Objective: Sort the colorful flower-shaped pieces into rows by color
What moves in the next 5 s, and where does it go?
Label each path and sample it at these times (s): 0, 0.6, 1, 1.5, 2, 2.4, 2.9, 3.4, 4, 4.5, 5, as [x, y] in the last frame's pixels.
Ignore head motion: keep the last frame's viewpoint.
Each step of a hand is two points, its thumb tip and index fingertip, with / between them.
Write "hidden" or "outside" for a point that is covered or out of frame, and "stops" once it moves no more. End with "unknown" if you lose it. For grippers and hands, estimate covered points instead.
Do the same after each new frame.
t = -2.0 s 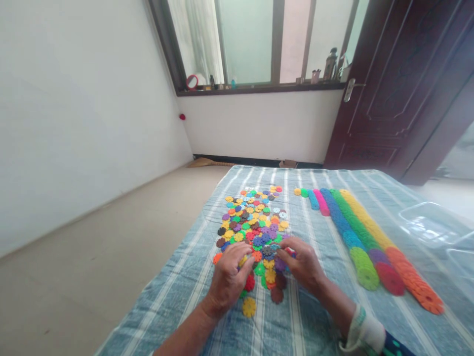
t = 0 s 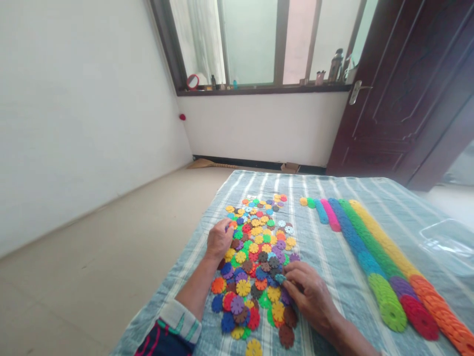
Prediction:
green flower-shaped piece: hidden hidden hidden [267, 236] [267, 236] [267, 236] [267, 236] [266, 234] [278, 226] [310, 200] [311, 202]
left hand: [231, 227]/[235, 221] [235, 231]/[240, 228] [245, 234]/[245, 235] [255, 250]/[255, 244] [251, 236]/[249, 241] [248, 233]/[248, 237] [246, 231]/[248, 235] stops
right hand: [286, 281]/[286, 290] [287, 280]/[288, 288] [287, 280]/[287, 287] [286, 278]/[286, 285] [288, 272]/[286, 280] [295, 243]/[293, 247] [295, 237]/[293, 238] [266, 239]/[267, 239] [284, 223]/[280, 226] [314, 200]/[311, 201] [315, 201]/[311, 200]

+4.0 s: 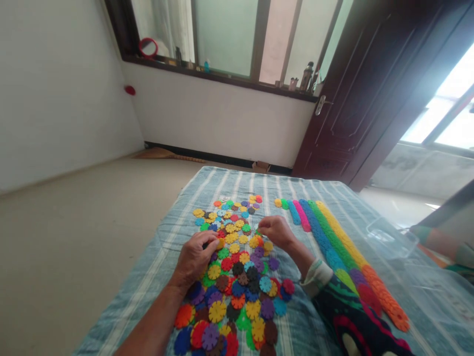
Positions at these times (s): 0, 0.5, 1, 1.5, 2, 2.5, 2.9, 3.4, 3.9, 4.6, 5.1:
green flower-shaped piece: [257, 233] [285, 204] [285, 205] [285, 206] [285, 206] hidden hidden hidden hidden hidden hidden
green flower-shaped piece: [246, 228] [246, 228] [246, 228] [246, 228] [248, 230] [287, 205] stops
right hand: [261, 229]/[258, 232] [288, 203]/[285, 204] [288, 204]/[285, 203] [249, 227]/[252, 230] [250, 227]/[248, 226] [289, 204]/[286, 204] [289, 204]/[286, 206] [287, 208]/[282, 206] [286, 209]/[282, 209] [265, 276]/[265, 268] [276, 242]/[273, 247]

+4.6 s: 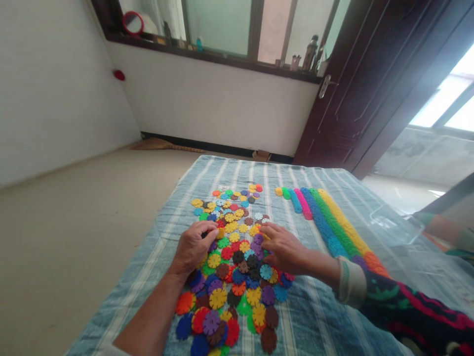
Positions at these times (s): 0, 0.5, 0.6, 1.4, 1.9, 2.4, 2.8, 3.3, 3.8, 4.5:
green flower-shaped piece: hidden [269, 237] [280, 211] hidden hidden hidden hidden hidden hidden hidden
green flower-shaped piece: hidden hidden hidden hidden hidden hidden hidden [241, 268] [285, 196] [288, 196]
right hand: [264, 264]/[265, 256] [275, 231]/[273, 235] [284, 208]/[282, 212] unknown

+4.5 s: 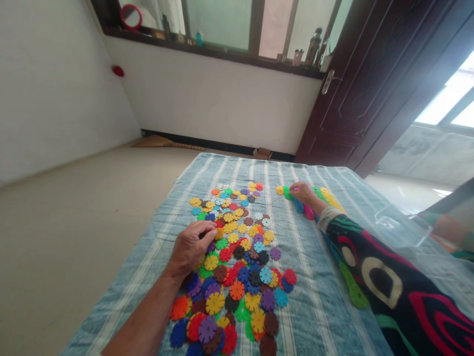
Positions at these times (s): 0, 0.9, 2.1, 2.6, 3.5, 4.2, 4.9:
green flower-shaped piece: [242, 312] [242, 312] [242, 312] [245, 313] [292, 194] hidden hidden
right hand: [291, 192]/[289, 193] [289, 197]/[284, 197] [254, 308]/[256, 308] [243, 321]/[246, 309] [294, 195]/[292, 196] [285, 206]/[283, 208] [254, 351]/[259, 336]

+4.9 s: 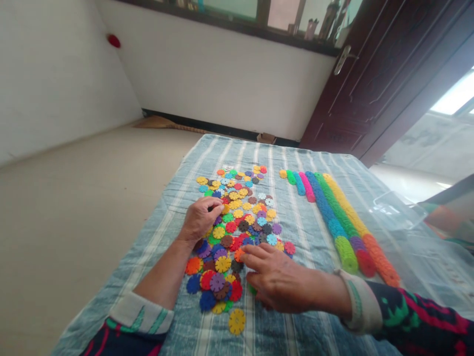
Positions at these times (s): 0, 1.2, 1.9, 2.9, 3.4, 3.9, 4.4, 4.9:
green flower-shaped piece: [253, 289] [291, 178] [291, 179] [291, 178] [291, 178] [292, 180] hidden hidden
green flower-shaped piece: hidden hidden hidden hidden hidden hidden [252, 236] [279, 199]
right hand: [254, 300]/[258, 290] [294, 180]/[290, 181] [294, 184]/[292, 182] [292, 182]/[285, 178] [290, 183]/[286, 179] unknown

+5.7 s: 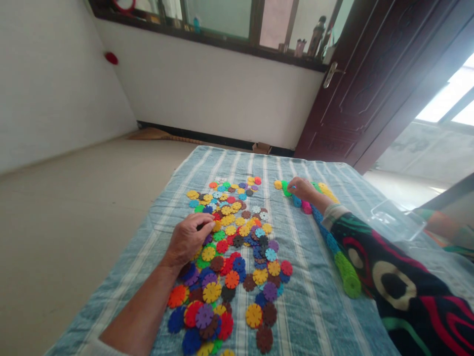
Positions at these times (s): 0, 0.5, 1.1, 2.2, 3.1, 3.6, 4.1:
green flower-shaped piece: [216, 346] [216, 346] [216, 346] [220, 347] [238, 279] [292, 191] hidden
right hand: [290, 190]/[287, 191] [292, 190]/[289, 191] [248, 257]/[247, 262] [214, 353]/[221, 331] [244, 275]/[244, 278] [296, 190]/[294, 194] unknown

